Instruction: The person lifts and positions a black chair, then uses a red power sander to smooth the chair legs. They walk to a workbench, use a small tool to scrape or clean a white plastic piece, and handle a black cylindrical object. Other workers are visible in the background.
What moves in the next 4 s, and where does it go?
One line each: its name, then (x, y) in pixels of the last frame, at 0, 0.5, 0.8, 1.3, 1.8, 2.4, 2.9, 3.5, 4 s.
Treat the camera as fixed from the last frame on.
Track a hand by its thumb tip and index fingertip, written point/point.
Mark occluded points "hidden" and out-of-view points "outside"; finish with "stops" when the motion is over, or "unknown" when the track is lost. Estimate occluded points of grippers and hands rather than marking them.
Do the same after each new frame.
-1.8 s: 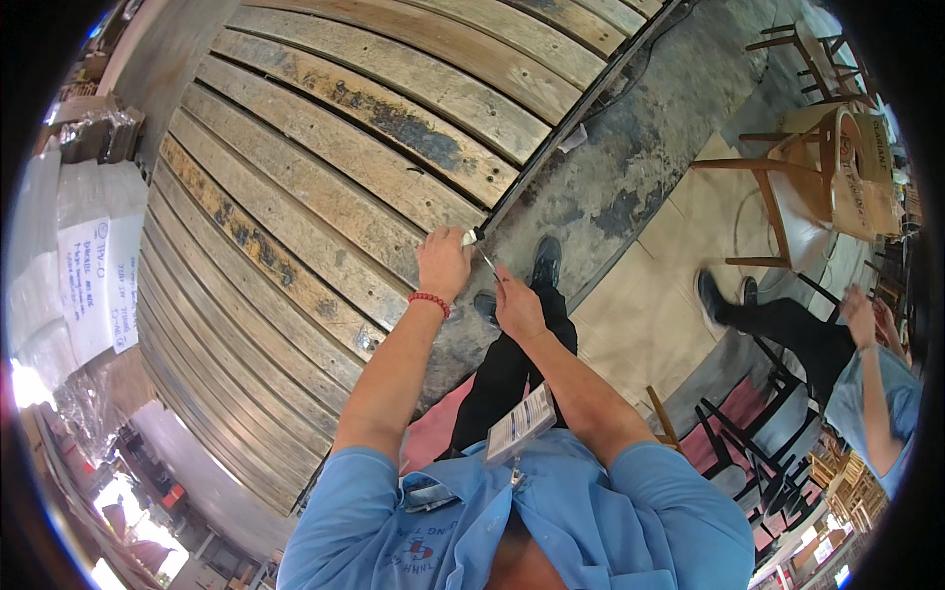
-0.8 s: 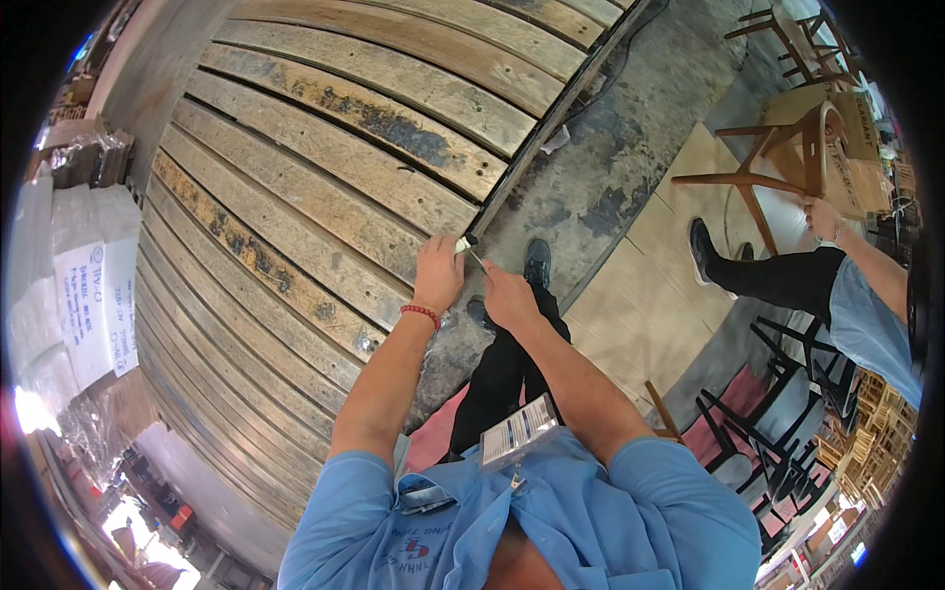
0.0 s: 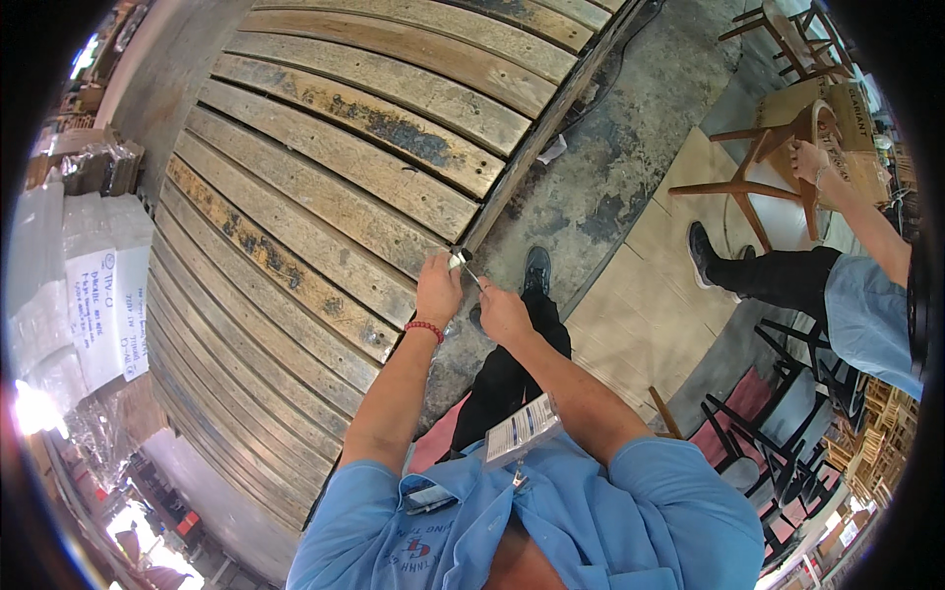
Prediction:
white plastic piece: (455, 261) (442, 292) (406, 331) (427, 362) (501, 384) (536, 424) (518, 439) (510, 446) (504, 477)
slim metal utility knife: (472, 276) (488, 290) (537, 300) (532, 313) (589, 333) (600, 418) (576, 447) (564, 445) (606, 389)
left hand: (455, 269)/(449, 257) (439, 286)/(436, 275) (388, 316)/(406, 307) (410, 348)/(429, 331) (479, 376)/(501, 350) (538, 429)/(536, 406) (522, 446)/(517, 427) (516, 449)/(504, 434) (502, 480)/(506, 459)
right hand: (481, 296)/(479, 284) (499, 309)/(496, 295) (549, 325)/(541, 323) (551, 336)/(545, 356) (603, 357)/(584, 354) (622, 427)/(599, 412) (598, 457)/(575, 442) (599, 452)/(575, 446) (617, 414)/(611, 388)

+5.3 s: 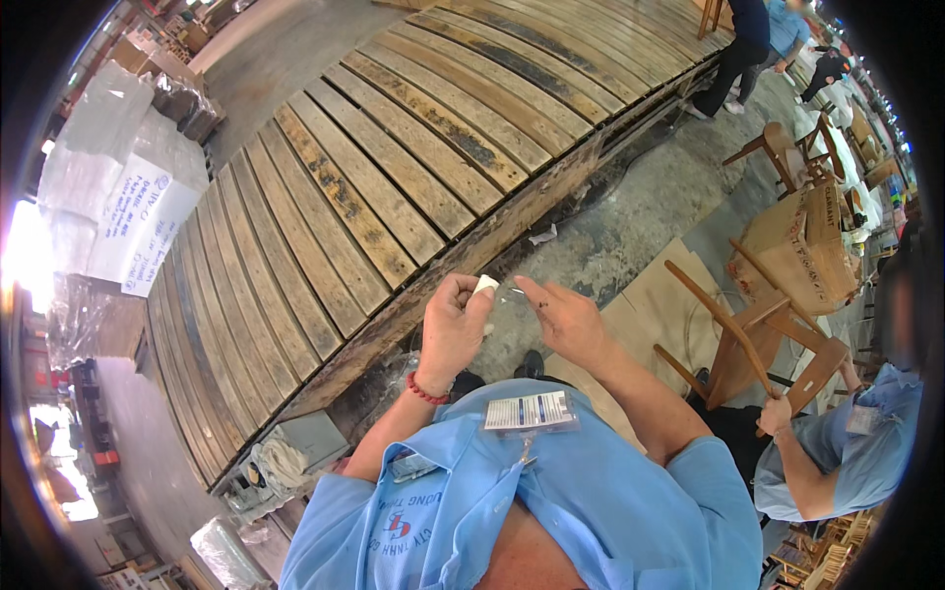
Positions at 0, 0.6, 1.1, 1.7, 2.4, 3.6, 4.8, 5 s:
white plastic piece: (484, 292) (478, 298) (473, 301) (448, 316) (453, 313) (429, 329) (406, 349) (396, 363)
slim metal utility knife: (520, 292) (512, 300) (502, 303) (554, 308) (476, 321) (473, 336) (431, 355) (491, 349)
left hand: (483, 285)/(482, 286) (481, 294)/(478, 290) (476, 299)/(474, 295) (447, 303)/(454, 298) (453, 316)/(459, 310) (430, 332)/(438, 327) (407, 355)/(417, 347) (392, 357)/(408, 352)
right hand: (543, 310)/(522, 278) (534, 319)/(513, 284) (527, 323)/(503, 288) (561, 323)/(544, 289) (504, 339)/(475, 306) (496, 353)/(469, 326) (463, 365)/(429, 343) (500, 358)/(474, 332)

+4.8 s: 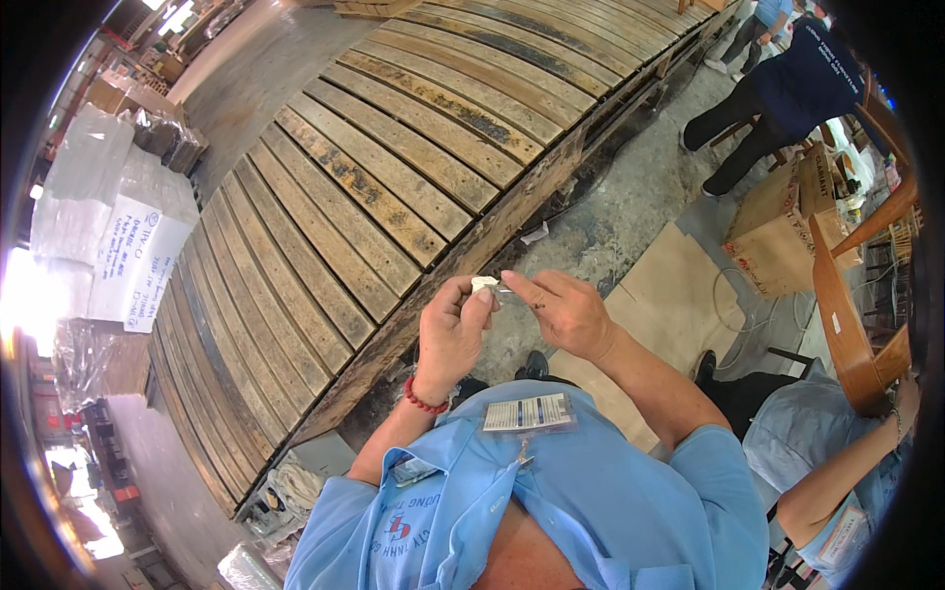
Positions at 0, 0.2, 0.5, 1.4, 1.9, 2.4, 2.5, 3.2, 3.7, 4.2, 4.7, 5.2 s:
white plastic piece: (483, 288) (475, 302) (479, 309) (464, 343) (469, 358) (456, 347) (451, 344) (443, 340) (432, 344) (419, 367) (413, 364) (400, 391)
slim metal utility knife: (508, 292) (558, 288) (544, 302) (496, 325) (484, 316) (500, 322) (506, 333) (473, 356) (467, 358) (487, 367) (442, 382) (461, 367)
left hand: (486, 292)/(492, 286) (472, 294)/(484, 291) (476, 298)/(482, 290) (484, 347)/(473, 323) (476, 371)/(473, 350) (461, 359)/(455, 337) (458, 355)/(450, 334) (446, 351)/(447, 339) (437, 357)/(432, 341) (416, 365)/(432, 352) (414, 375)/(421, 364) (392, 380)/(410, 374)
right hand: (539, 301)/(509, 274) (565, 298)/(543, 270) (554, 310)/(533, 281) (484, 337)/(479, 324) (474, 336)/(480, 336) (487, 339)/(480, 330) (496, 346)/(487, 328) (482, 365)/(466, 336) (478, 369)/(462, 341) (488, 368)/(472, 343) (455, 387)/(434, 363) (473, 376)/(456, 352)

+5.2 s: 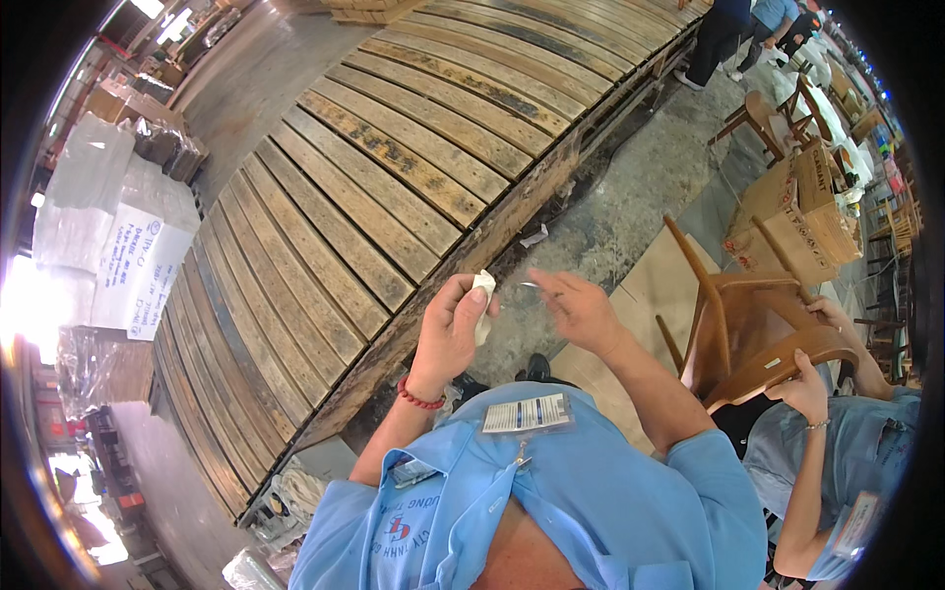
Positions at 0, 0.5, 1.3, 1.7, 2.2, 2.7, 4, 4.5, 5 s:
white plastic piece: (483, 304) (478, 309) (468, 330) (506, 352) (493, 352) (482, 341) (453, 358) (444, 362) (443, 371)
slim metal utility knife: (536, 286) (509, 299) (566, 318) (541, 346) (501, 354) (490, 352) (472, 358) (468, 367) (462, 368)
left hand: (478, 287)/(490, 289) (472, 295)/(488, 291) (454, 306)/(479, 307) (490, 323)/(519, 331) (492, 323)/(510, 335) (485, 348)/(480, 336) (459, 366)/(455, 344) (452, 371)/(448, 350) (449, 383)/(445, 363)
right hand: (546, 297)/(533, 268) (522, 312)/(508, 279) (542, 321)/(536, 295) (534, 345)/(528, 322) (516, 346)/(516, 331) (505, 357)/(507, 346) (473, 369)/(475, 353) (468, 377)/(466, 360) (465, 383)/(467, 368)

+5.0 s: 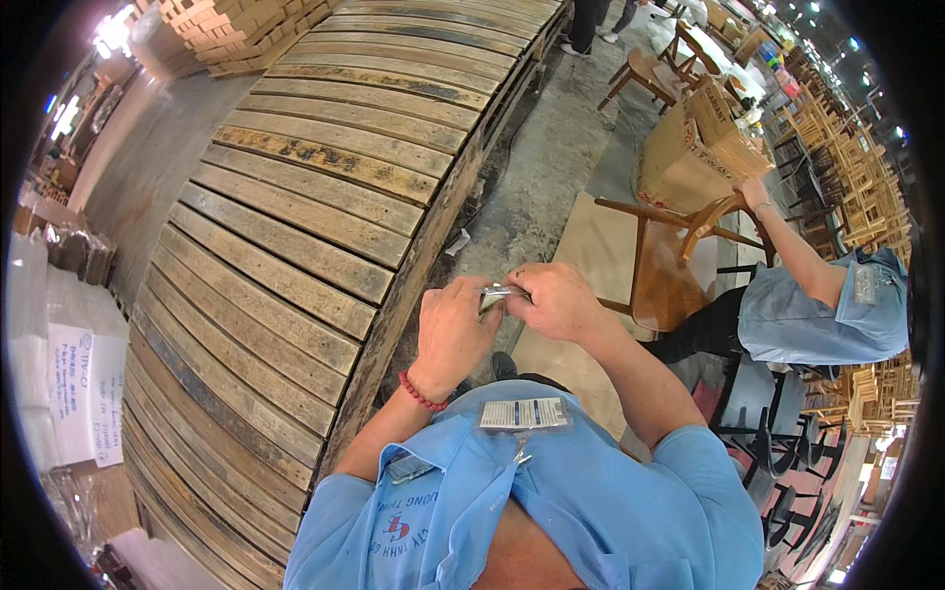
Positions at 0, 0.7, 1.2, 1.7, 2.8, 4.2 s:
white plastic piece: (487, 299) (589, 244) (638, 194) (613, 102) (624, 69) (641, 52)
slim metal utility knife: (503, 291) (640, 221) (665, 192) (658, 113) (635, 64) (673, 82)
left hand: (498, 308)/(489, 287) (594, 254)/(591, 236) (635, 193)/(630, 190) (613, 87)/(620, 100) (625, 57)/(632, 71) (647, 52)/(645, 57)
right hand: (513, 303)/(508, 290) (632, 228)/(624, 231) (654, 190)/(644, 187) (642, 107)/(636, 110) (642, 66)/(638, 65) (673, 80)/(666, 79)

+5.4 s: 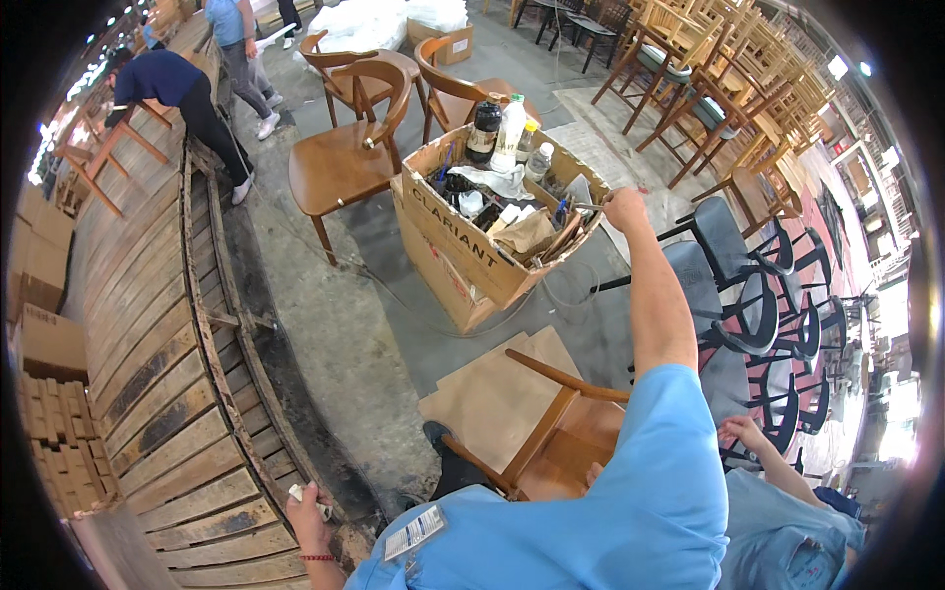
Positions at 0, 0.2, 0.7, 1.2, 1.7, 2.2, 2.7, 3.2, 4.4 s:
white plastic piece: (307, 499) (315, 503) (315, 506) (313, 526) (306, 502) (319, 484) (408, 532) outside outside
left hand: (309, 482)/(313, 489) (319, 489)/(321, 495) (323, 496)/(325, 502) (318, 513)/(319, 519) (321, 492)/(321, 499) (327, 477)/(332, 482) (415, 538)/(417, 534) outside outside
right hand: (606, 204)/(603, 201) (602, 200)/(603, 199) (592, 197)/(592, 191) (606, 215)/(603, 206) (588, 208)/(588, 208) (562, 226)/(564, 221) (466, 554)/(459, 546) outside outside

